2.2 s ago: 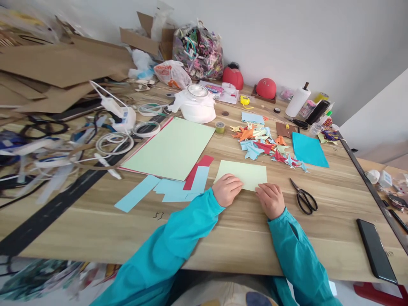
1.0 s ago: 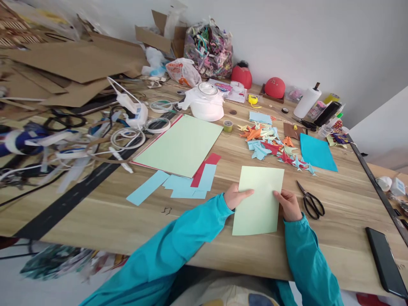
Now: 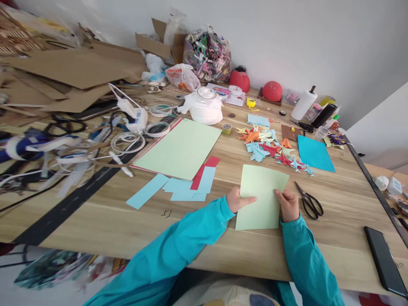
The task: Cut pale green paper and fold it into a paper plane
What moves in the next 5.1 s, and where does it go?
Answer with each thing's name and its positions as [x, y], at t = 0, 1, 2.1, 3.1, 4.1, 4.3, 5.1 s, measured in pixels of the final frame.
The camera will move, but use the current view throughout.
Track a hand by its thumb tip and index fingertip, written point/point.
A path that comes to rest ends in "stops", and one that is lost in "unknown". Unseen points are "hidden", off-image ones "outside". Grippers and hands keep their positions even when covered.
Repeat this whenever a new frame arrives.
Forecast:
folded pale green paper sheet: [261, 197] [260, 198] [253, 188] [242, 175] [233, 169] [235, 169] [238, 172]
black-handled scissors: [307, 200] [307, 200] [305, 198] [288, 191] [274, 207] stops
left hand: [259, 200]/[258, 193] [257, 200]/[258, 191] [248, 184]/[247, 178] [240, 175]/[236, 167] [233, 168]/[228, 164] [235, 169]/[230, 165] [238, 173]/[233, 168]
right hand: [275, 192]/[273, 190] [275, 193]/[273, 191] [306, 203]/[306, 197] [301, 185]/[282, 178] [285, 195]/[254, 197] [290, 192]/[258, 192] [284, 195]/[266, 191]

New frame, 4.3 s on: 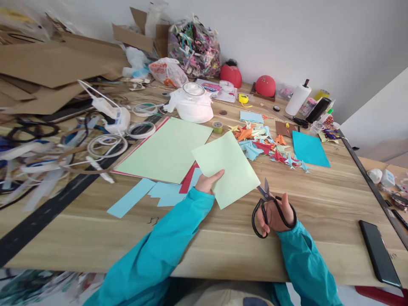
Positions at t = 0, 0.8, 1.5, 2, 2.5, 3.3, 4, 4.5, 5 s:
left hand: [226, 169]/[221, 165] [229, 174]/[225, 169] [229, 175]/[222, 166] [229, 173]/[220, 165] [227, 174]/[222, 167] [232, 177]/[226, 171] [229, 174]/[224, 169] stops
right hand: [284, 192]/[251, 193] [278, 194]/[260, 191] [278, 192]/[259, 190] [280, 198]/[256, 192] [282, 199]/[251, 189] [276, 196]/[253, 185] [277, 195]/[256, 182] [279, 198]/[255, 183] [281, 197]/[255, 184]

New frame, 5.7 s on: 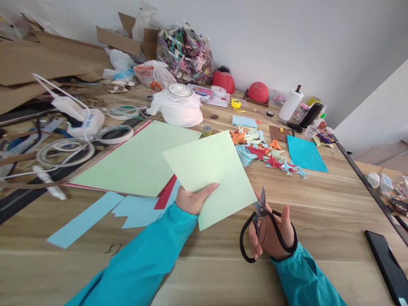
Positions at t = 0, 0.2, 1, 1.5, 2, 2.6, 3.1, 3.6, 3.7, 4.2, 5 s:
folded pale green paper sheet: [212, 178] [212, 178] [213, 180] [216, 184] [214, 182] [216, 187] [214, 184] [218, 189] stops
black-handled scissors: [265, 223] [266, 223] [266, 226] [265, 223] [265, 224] [266, 231] [267, 226] [267, 233] [268, 233] [268, 232] [268, 228]
left hand: [218, 182]/[208, 174] [218, 182]/[207, 173] [220, 184]/[209, 176] [220, 187]/[211, 180] [218, 185]/[210, 179] [221, 187]/[213, 179] [220, 185]/[210, 177] [224, 189]/[216, 179] stops
right hand: [286, 203]/[252, 192] [287, 203]/[252, 193] [284, 203]/[249, 197] [284, 204]/[247, 198] [286, 204]/[249, 197] [280, 203]/[243, 204] [286, 203]/[248, 199] [281, 203]/[241, 208] [280, 204]/[241, 209] [280, 206]/[242, 214] [287, 202]/[249, 200]

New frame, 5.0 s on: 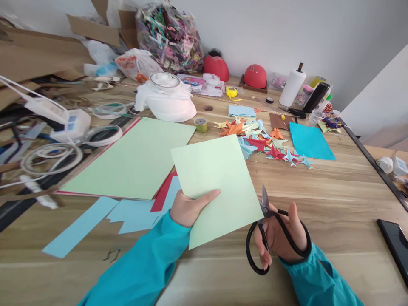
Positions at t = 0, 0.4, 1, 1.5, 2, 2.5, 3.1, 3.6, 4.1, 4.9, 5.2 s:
folded pale green paper sheet: [217, 189] [218, 189] [224, 196] [221, 201] [219, 201] [219, 204] [216, 199] [222, 209] [220, 202] [223, 207] [231, 219]
black-handled scissors: [272, 226] [274, 226] [279, 227] [278, 230] [278, 230] [278, 232] [278, 224] [278, 230] [278, 223] [278, 224] [282, 226]
left hand: [221, 188]/[212, 179] [222, 188]/[213, 180] [219, 188]/[217, 178] [205, 183]/[214, 177] [217, 186]/[210, 179] [218, 189]/[209, 178] [212, 184]/[204, 173] [221, 191]/[213, 176] [220, 187]/[212, 176] [223, 191]/[215, 178] [224, 199]/[221, 182]
right hand: [292, 198]/[250, 196] [291, 199]/[252, 196] [291, 200]/[253, 197] [289, 214]/[251, 202] [290, 206]/[249, 205] [289, 204]/[245, 215] [295, 195]/[253, 194] [289, 199]/[248, 203] [295, 196]/[255, 193] [294, 197]/[254, 196] [293, 201]/[253, 201]

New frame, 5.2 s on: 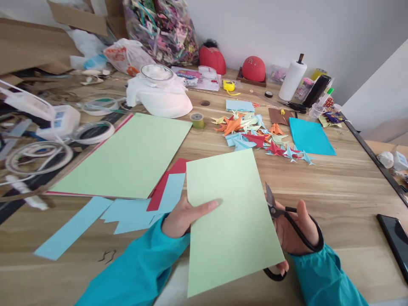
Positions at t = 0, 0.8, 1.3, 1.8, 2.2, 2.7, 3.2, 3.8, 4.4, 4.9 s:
folded pale green paper sheet: [229, 218] [228, 221] [229, 227] [232, 227] [234, 229] [239, 232] [238, 236] [236, 239] [237, 239] [241, 244]
left hand: [221, 198]/[219, 180] [220, 189]/[216, 179] [222, 193]/[219, 182] [224, 192]/[222, 182] [227, 193]/[225, 184] [226, 197]/[228, 189] [222, 193]/[222, 185] [221, 194]/[221, 184] [222, 195]/[222, 183] [225, 198]/[225, 189]
right hand: [294, 198]/[252, 199] [295, 193]/[252, 197] [293, 195]/[252, 200] [295, 196]/[257, 193] [300, 195]/[261, 192] [298, 193]/[260, 191] [298, 194]/[257, 195] [297, 195]/[257, 195] [300, 196]/[259, 193] [301, 195]/[261, 192]

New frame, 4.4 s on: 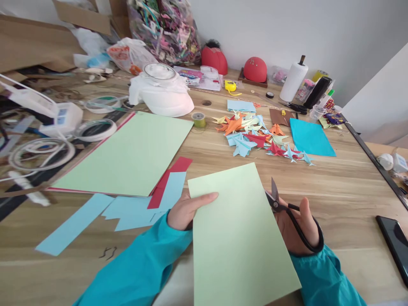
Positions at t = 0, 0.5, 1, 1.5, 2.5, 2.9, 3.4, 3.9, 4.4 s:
folded pale green paper sheet: [237, 237] [241, 242] [239, 246] [242, 245] [239, 249] [236, 250] [238, 249] [235, 244] [236, 226]
black-handled scissors: [284, 218] [284, 217] [284, 218] [284, 216] [286, 217] [286, 216] [287, 213] [297, 204] [307, 195]
left hand: [223, 193]/[223, 182] [226, 197]/[226, 188] [227, 200]/[229, 189] [226, 199]/[228, 189] [228, 202]/[231, 190] [228, 204]/[230, 193] [230, 203]/[232, 193] [229, 202]/[232, 193] [227, 195]/[226, 186]
right hand: [301, 196]/[260, 192] [301, 195]/[261, 192] [300, 193]/[259, 194] [304, 195]/[264, 190] [308, 196]/[263, 191] [304, 196]/[261, 189] [305, 192]/[263, 187] [319, 189]/[279, 176] [301, 187]/[307, 179]

